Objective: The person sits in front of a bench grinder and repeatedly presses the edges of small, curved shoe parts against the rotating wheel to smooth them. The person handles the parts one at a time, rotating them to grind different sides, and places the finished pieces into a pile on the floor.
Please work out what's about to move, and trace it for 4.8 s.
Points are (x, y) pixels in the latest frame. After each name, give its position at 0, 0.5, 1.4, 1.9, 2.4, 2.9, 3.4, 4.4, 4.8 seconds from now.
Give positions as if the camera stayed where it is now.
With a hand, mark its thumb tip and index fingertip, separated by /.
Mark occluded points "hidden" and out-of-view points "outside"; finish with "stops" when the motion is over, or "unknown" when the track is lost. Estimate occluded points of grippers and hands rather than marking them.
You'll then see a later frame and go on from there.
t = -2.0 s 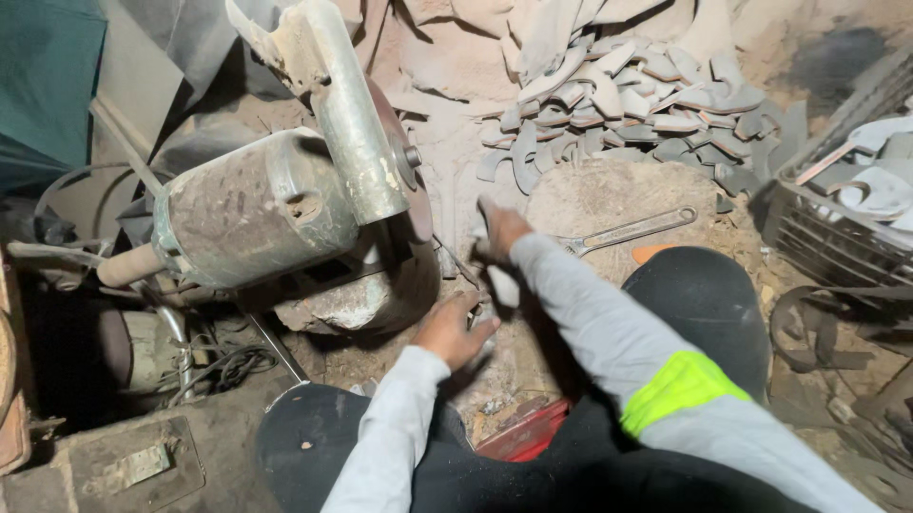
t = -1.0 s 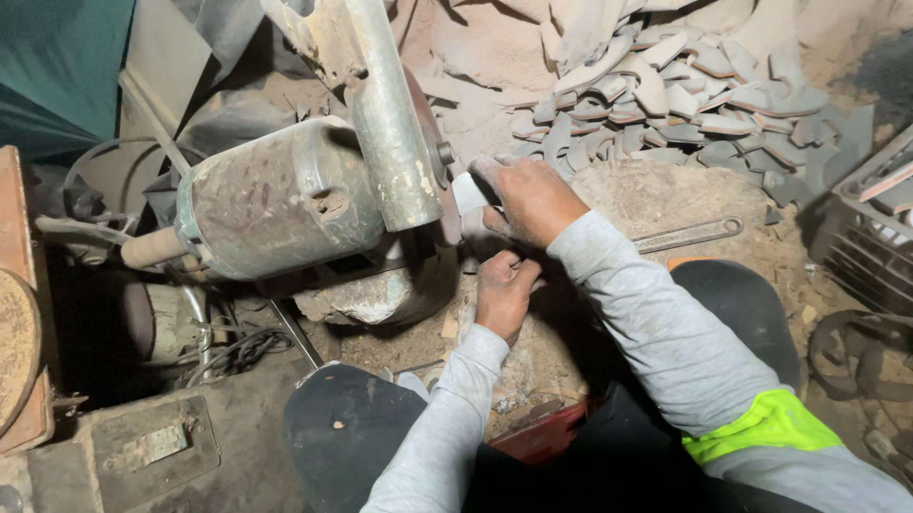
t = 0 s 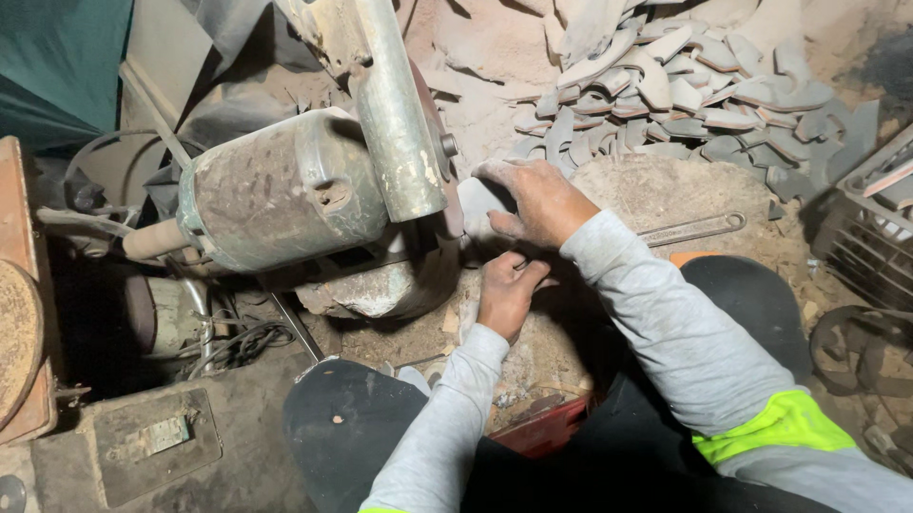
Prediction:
curved grey shoe part with orange-striped edge: (482, 211) (520, 221) (490, 197) (483, 186) (480, 189) (476, 176) (473, 164) (500, 218) (481, 208)
left hand: (544, 264)/(546, 269) (561, 289)/(550, 266) (561, 165)/(583, 140) (571, 153)/(594, 131) (537, 240)/(536, 221) (500, 234)/(497, 242) (495, 226)/(493, 223) (517, 268)/(515, 269) (519, 242)/(530, 245)
right hand: (492, 218)/(483, 172) (516, 236)/(529, 218) (499, 207)/(503, 193) (493, 197)/(502, 184) (490, 200)/(501, 187) (478, 187)/(486, 175) (475, 176)/(482, 163) (509, 220)/(518, 223) (479, 198)/(493, 199)

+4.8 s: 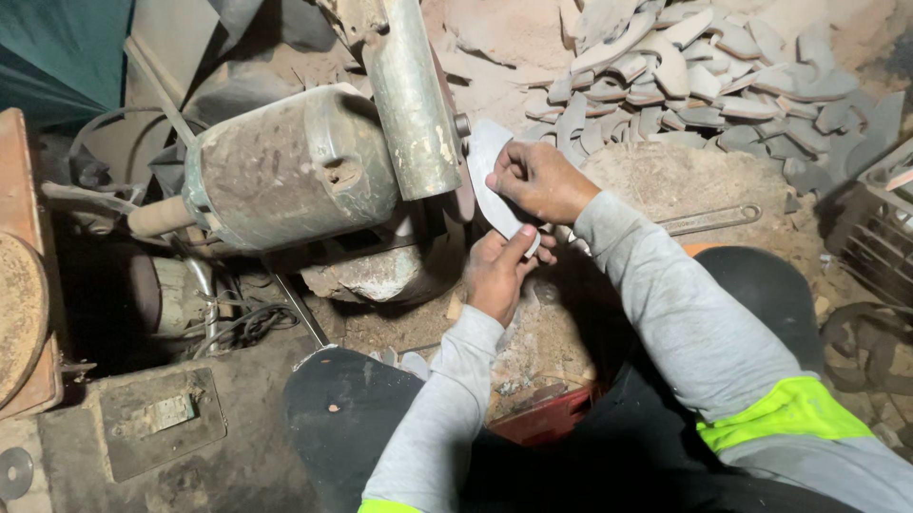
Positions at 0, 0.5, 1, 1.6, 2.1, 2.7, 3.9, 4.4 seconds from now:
curved grey shoe part with orange-striped edge: (491, 192) (487, 180) (535, 256) (516, 253) (515, 206) (502, 205) (504, 198) (503, 196)
left hand: (528, 228)/(539, 232) (515, 216)/(528, 216) (614, 255)/(619, 260) (513, 270)/(507, 276) (528, 254)/(541, 267) (501, 247)/(514, 255) (594, 242)/(596, 258) (594, 241)/(596, 262)
right hand: (489, 182)/(503, 184) (486, 165)/(500, 170) (533, 245)/(546, 241) (530, 261)/(523, 240) (504, 189)/(507, 189) (492, 177)/(504, 176) (505, 187)/(513, 183) (501, 186)/(510, 177)

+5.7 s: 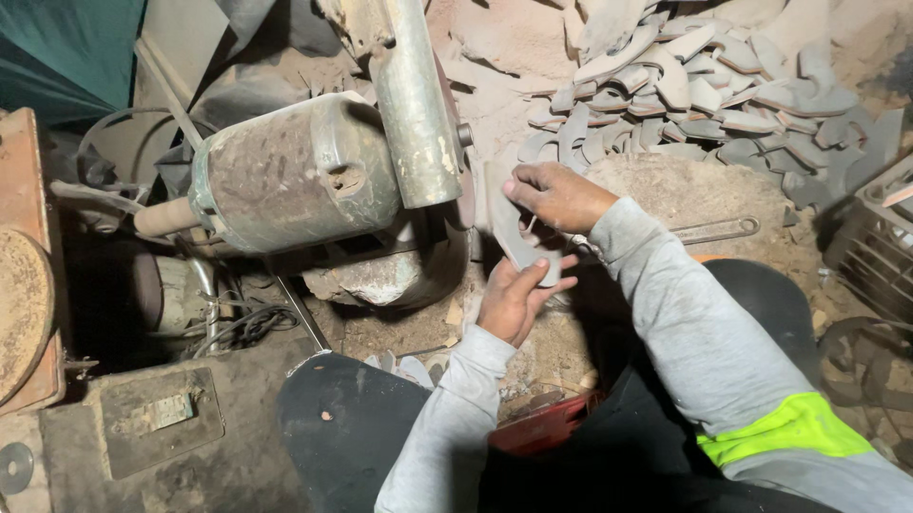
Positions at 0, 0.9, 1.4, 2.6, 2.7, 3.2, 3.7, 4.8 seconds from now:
curved grey shoe part with orange-striped edge: (509, 231) (496, 199) (564, 285) (560, 280) (568, 301) (565, 310) (597, 324) (542, 244)
left hand: (539, 262)/(547, 245) (531, 224)/(550, 226) (579, 321)/(573, 314) (600, 308)/(613, 304) (607, 329)/(611, 322) (554, 341)/(549, 333) (559, 326)/(549, 314) (554, 286)/(550, 273)
right hand: (504, 183)/(514, 193) (482, 153)/(502, 163) (577, 281)/(569, 266) (549, 260)/(557, 246) (561, 285)/(565, 274) (604, 292)/(594, 300) (593, 330)/(594, 325) (551, 263)/(553, 246)

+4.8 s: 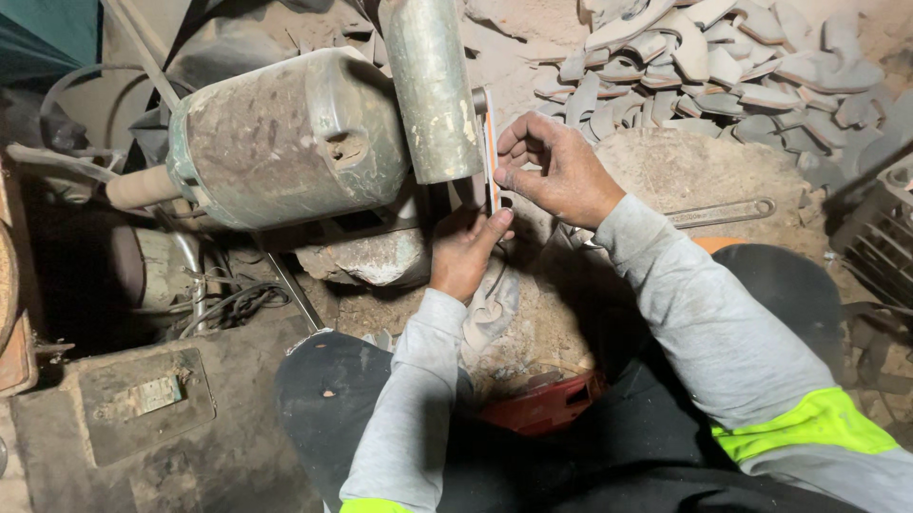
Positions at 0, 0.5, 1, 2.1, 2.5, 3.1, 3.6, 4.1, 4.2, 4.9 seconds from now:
curved grey shoe part with orange-striped edge: (489, 154) (487, 165) (487, 173) (491, 198) (495, 190) (503, 198) (512, 217) (498, 212) (506, 221) (527, 197)
left hand: (503, 214)/(501, 201) (500, 214)/(500, 199) (502, 225)/(501, 210) (519, 259)/(507, 224) (512, 254)/(499, 216) (513, 261)/(494, 220) (500, 264)/(475, 227) (526, 271)/(514, 231) (515, 270)/(491, 234) (530, 254)/(501, 208)
right hand: (498, 177)/(503, 154) (493, 175)/(498, 153) (495, 188)/(500, 171) (502, 222)/(504, 193) (505, 214)/(510, 189) (515, 219)/(516, 194) (533, 240)/(509, 212) (506, 233)/(511, 209) (526, 242)/(516, 206) (549, 178)/(556, 153)

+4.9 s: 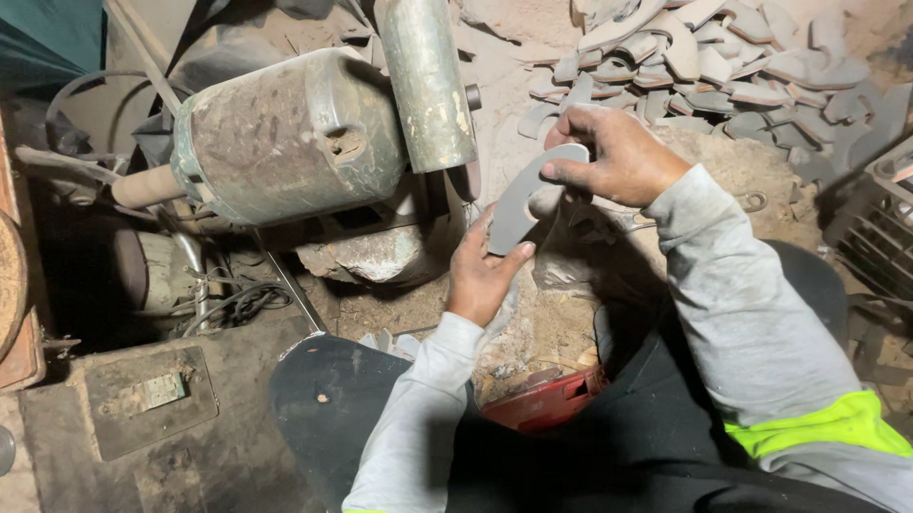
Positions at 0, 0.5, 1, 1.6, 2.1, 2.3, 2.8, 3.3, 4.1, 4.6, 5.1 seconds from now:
curved grey shoe part with orange-striped edge: (522, 192) (499, 171) (490, 189) (492, 188) (498, 210) (504, 208) (491, 189) (498, 216) (457, 172) (410, 116) (390, 46)
left hand: (526, 248)/(498, 204) (512, 232)/(503, 197) (509, 233)/(505, 203) (512, 228)/(507, 199) (523, 264)/(513, 235) (517, 263)/(492, 228) (508, 228)/(511, 209) (520, 274)/(514, 248) (484, 235)/(488, 219) (434, 187)/(391, 150) (414, 134)/(412, 92)
right hand: (543, 173)/(549, 149) (500, 187)/(504, 152) (494, 187)/(498, 159) (494, 179)/(498, 151) (500, 220)/(506, 200) (512, 219)/(514, 190) (496, 181)/(500, 153) (502, 229)/(504, 210) (457, 184)/(466, 166) (422, 114)/(423, 82) (389, 42)/(395, 3)

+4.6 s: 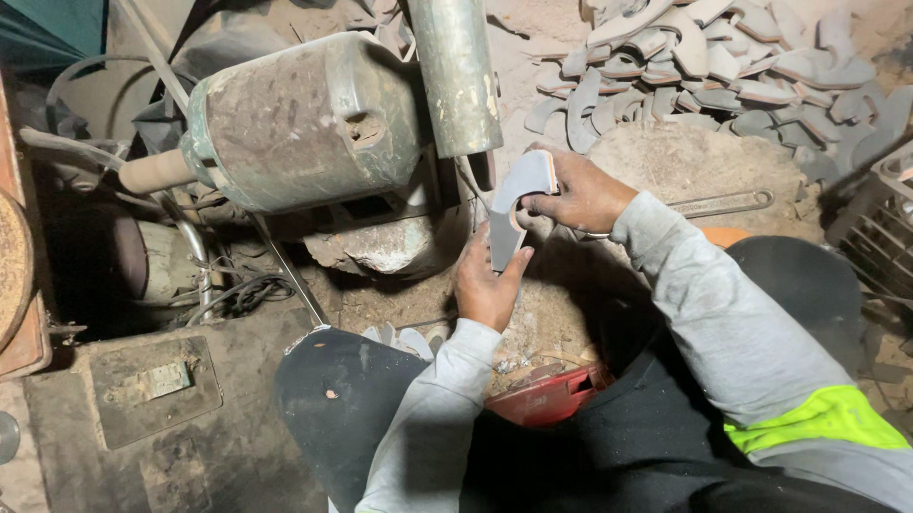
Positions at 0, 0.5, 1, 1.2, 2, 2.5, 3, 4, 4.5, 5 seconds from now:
curved grey shoe part with orange-striped edge: (511, 200) (509, 162) (500, 180) (498, 182) (570, 245) (565, 279) (581, 323) (493, 413) (456, 428) hidden
left hand: (526, 252)/(490, 221) (525, 224)/(516, 186) (520, 223)/(519, 194) (518, 228)/(516, 198) (586, 293)/(573, 258) (582, 317)/(560, 295) (585, 359)/(579, 346) (458, 440)/(490, 414) (438, 478)/(436, 437) (375, 458)/(359, 455)
right hand: (524, 203)/(523, 177) (513, 164)/(519, 138) (506, 165)/(511, 134) (504, 170)/(507, 140) (575, 254)/(578, 235) (580, 288)/(572, 270) (605, 301)/(606, 301) (598, 304)/(598, 289) (598, 309)/(593, 285) (590, 265)/(596, 256)

